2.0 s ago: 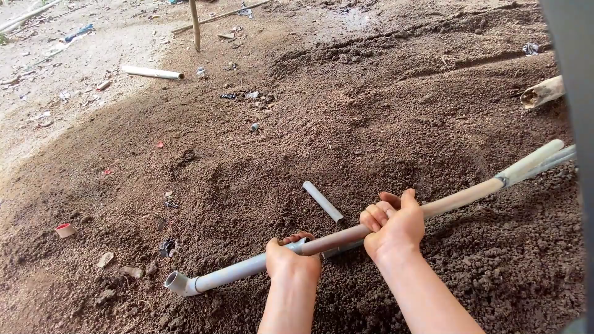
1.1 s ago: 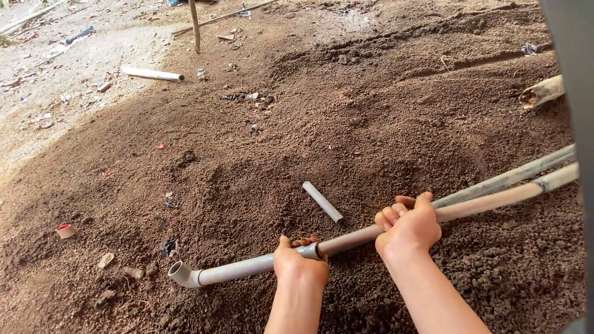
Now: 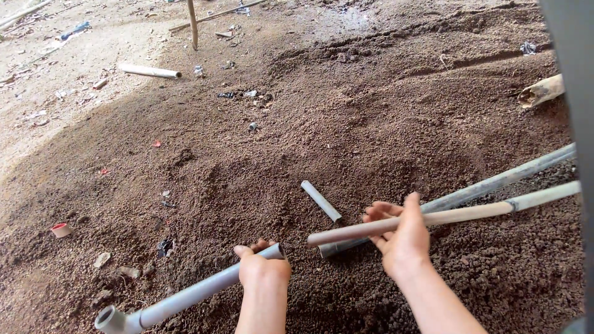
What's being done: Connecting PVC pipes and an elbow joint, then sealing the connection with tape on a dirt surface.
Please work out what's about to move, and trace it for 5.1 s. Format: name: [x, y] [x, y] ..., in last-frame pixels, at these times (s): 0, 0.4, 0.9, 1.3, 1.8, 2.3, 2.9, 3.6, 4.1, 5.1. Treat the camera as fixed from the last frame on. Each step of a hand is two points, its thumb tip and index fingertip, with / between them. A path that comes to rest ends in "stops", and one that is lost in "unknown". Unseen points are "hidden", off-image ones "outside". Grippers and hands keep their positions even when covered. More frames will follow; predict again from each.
gray PVC pipe with elbow: [190, 295] [219, 297] [206, 287] [207, 286] [215, 270] [220, 255] [210, 244] [204, 263] [181, 279] [189, 267]
thin bent tan pipe: [455, 215] [433, 201] [385, 198] [373, 209] [421, 201] [457, 202] [459, 207] [444, 206] [434, 206] [438, 166]
short gray PVC pipe: [321, 201] [321, 201] [312, 198] [310, 203] [315, 183] [319, 222] [317, 216] [308, 237] [298, 258] [286, 211]
long weathered gray pipe: [473, 192] [473, 192] [473, 192] [473, 192] [473, 192] [473, 192] [473, 192] [473, 192] [450, 198] [445, 162]
left hand: [238, 243]/[251, 247] [275, 249]/[270, 248] [274, 246]/[268, 249] [256, 246]/[257, 248] [260, 223]/[261, 227] [257, 205]/[259, 206] [256, 215]/[261, 215] [261, 231]/[257, 245] [249, 250]/[236, 268] [237, 220]/[240, 224]
right hand: [413, 192]/[378, 202] [345, 235]/[330, 204] [321, 218]/[332, 215] [319, 214]/[330, 216] [347, 197]/[337, 205] [354, 217]/[342, 214] [351, 207]/[342, 204] [333, 211]/[332, 238] [347, 225]/[352, 252] [355, 164]/[353, 180]

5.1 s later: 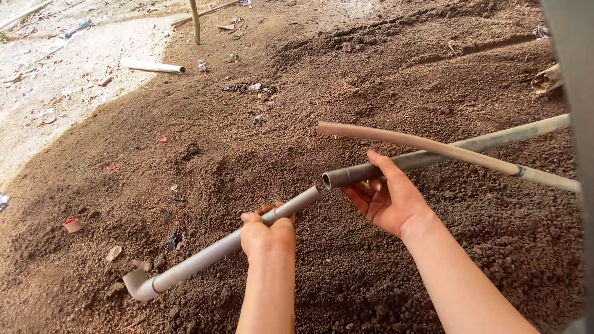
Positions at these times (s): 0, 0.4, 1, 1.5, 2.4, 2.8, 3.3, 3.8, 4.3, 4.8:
gray PVC pipe with elbow: [202, 259] [202, 236] [168, 220] [171, 227] [211, 288] [204, 284] [204, 292] [210, 290] [212, 281] [209, 284]
thin bent tan pipe: [455, 152] [439, 187] [442, 195] [451, 198] [445, 223] [442, 223] [449, 221] [454, 220] [459, 214] [473, 185]
short gray PVC pipe: [297, 202] [303, 188] [305, 192] [311, 196] [313, 246] [308, 245] [310, 247] hidden hidden hidden
long weathered gray pipe: [464, 148] [452, 149] [454, 154] [468, 151] [455, 188] [452, 188] [459, 184] [469, 180] [479, 173] [470, 176]
left hand: [249, 212]/[251, 216] [248, 197]/[252, 198] [246, 187]/[235, 196] [259, 192]/[248, 202] [265, 250]/[265, 257] [259, 244]/[258, 262] [256, 222]/[255, 204] [318, 245]/[328, 231] [328, 239]/[330, 228] [329, 239]/[332, 228]
right hand: [367, 153]/[365, 169] [359, 164]/[354, 154] [351, 178]/[342, 162] [345, 182]/[336, 167] [345, 233]/[335, 225] [343, 232]/[337, 225] [345, 234]/[341, 226] [350, 237]/[344, 228] [393, 209]/[391, 213] [444, 193]/[447, 197]

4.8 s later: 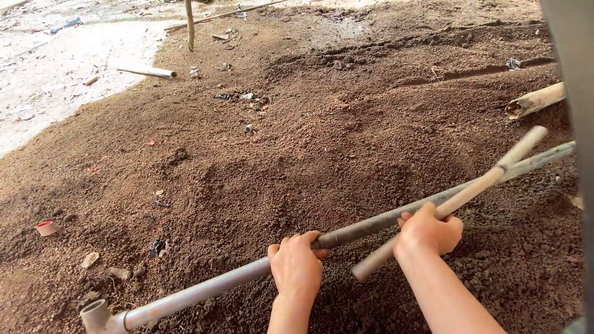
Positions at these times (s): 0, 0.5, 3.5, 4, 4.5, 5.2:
gray PVC pipe with elbow: [195, 294] [207, 283] [246, 268] [223, 273] [217, 286] [209, 285]
thin bent tan pipe: [457, 201] [500, 210] hidden hidden hidden hidden
long weathered gray pipe: [455, 193] [473, 179] [487, 171] [472, 177] [462, 187] [462, 184]
left hand: [319, 251]/[322, 240] [324, 242]/[322, 230] [328, 243]/[328, 228] [328, 241]/[325, 226] [334, 248]/[329, 231] [334, 244]/[329, 232]
right hand: [431, 208]/[433, 212] [469, 223]/[484, 222] unknown

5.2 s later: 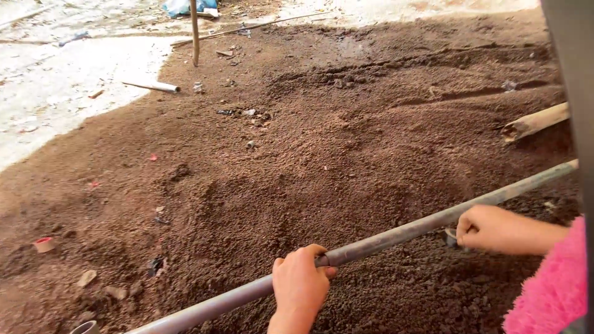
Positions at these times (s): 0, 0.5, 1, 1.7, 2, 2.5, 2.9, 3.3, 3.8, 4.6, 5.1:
gray PVC pipe with elbow: [206, 310] [216, 282] [203, 285] [243, 287] [249, 281] [251, 280] [251, 282] [259, 285] [264, 286] [265, 320] [265, 320]
long weathered gray pipe: [459, 212] [474, 196] [464, 195] [483, 200] [482, 197] [481, 197] [482, 198] [481, 200] [481, 201] [493, 217] [493, 217]
black tape roll: [454, 238] [518, 147] [417, 219] [337, 275] [337, 277] [343, 277] [342, 272] [341, 268] [343, 269] [351, 232] [361, 215]
left hand: [333, 269]/[327, 256] [333, 260]/[323, 249] [333, 252]/[321, 234] [349, 261]/[341, 262] [349, 263]/[335, 263] [347, 268]/[333, 267] [338, 257]/[330, 264] [331, 256]/[330, 266] [337, 256]/[334, 265] [345, 219]/[351, 213] [364, 222]/[359, 200]
right hand: [466, 241]/[465, 250] [530, 132]/[527, 141] [340, 298]/[352, 304] [341, 283]/[337, 277] [342, 283]/[334, 279] [350, 284]/[345, 275] [346, 279]/[346, 267] [341, 276]/[346, 267] [350, 277]/[349, 267] [352, 242]/[355, 233] [362, 227]/[369, 219]

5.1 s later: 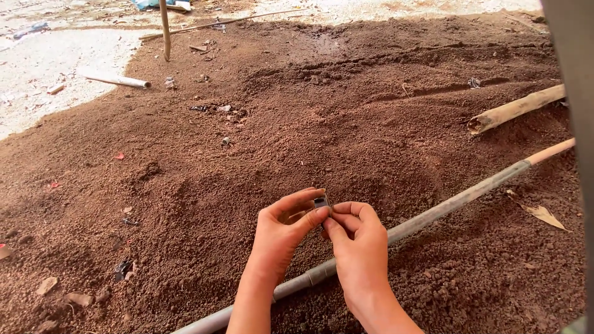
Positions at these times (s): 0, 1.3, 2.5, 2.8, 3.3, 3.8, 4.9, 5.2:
gray PVC pipe with elbow: [206, 324] [206, 324] [206, 324] [206, 324] [206, 324] [202, 319] [198, 306] [200, 307]
short gray PVC pipe: [291, 287] [291, 287] [291, 287] [291, 287] [291, 287] [300, 279] [299, 269] [301, 270]
long weathered gray pipe: [453, 203] [453, 203] [453, 203] [453, 203] [453, 203] [437, 205] [429, 201] [430, 201]
black tape roll: [322, 206] [287, 220] hidden hidden [343, 246] [340, 272] [322, 289] [323, 291]
left hand: [326, 214]/[323, 192] [270, 194]/[275, 198] [317, 216]/[304, 216] [321, 215]/[309, 213] [275, 210]/[277, 228] [304, 291]/[292, 275] [288, 264]/[309, 258] [293, 265]/[312, 263]
right hand: [326, 219]/[332, 211] [302, 234]/[306, 224] [329, 248]/[328, 227] [325, 245]/[327, 223] [352, 233]/[349, 234] [341, 261]/[332, 263] [314, 270]/[336, 260] [312, 271]/[337, 263]

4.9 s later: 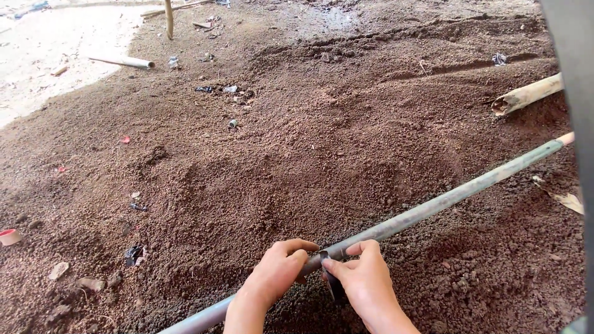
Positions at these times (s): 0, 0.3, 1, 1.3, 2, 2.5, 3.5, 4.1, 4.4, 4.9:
gray PVC pipe with elbow: [200, 320] [202, 322] [206, 323] [220, 322] [210, 321] [211, 329] [227, 328] [229, 323] [218, 317] [124, 329]
short gray PVC pipe: [311, 264] [313, 266] hidden hidden hidden hidden [315, 281] [325, 273] [327, 263] [311, 240]
long weathered gray pipe: [459, 194] [460, 194] [468, 192] [468, 191] [470, 192] [472, 188] [469, 195] [462, 187] [463, 186] [438, 186]
black tape roll: [333, 282] [335, 285] [336, 285] [342, 283] [332, 286] [326, 275] hidden [330, 251] [332, 237] [313, 215]
left hand: [299, 258]/[321, 250] [304, 259]/[324, 256] [331, 256]/[324, 259] [332, 253]/[325, 257] [337, 253]/[333, 258] [337, 249]/[321, 248] [330, 249]/[314, 268] [339, 236]/[319, 235] [334, 216]/[312, 210] [306, 190]/[288, 199]
right hand: [325, 262]/[348, 252] [324, 264]/[349, 255] [335, 257]/[353, 253] [330, 276]/[352, 260] [334, 275]/[329, 279] [334, 266]/[341, 257] [333, 255]/[339, 257] [343, 248]/[350, 252] [340, 244]/[350, 249] [335, 226]/[334, 230]

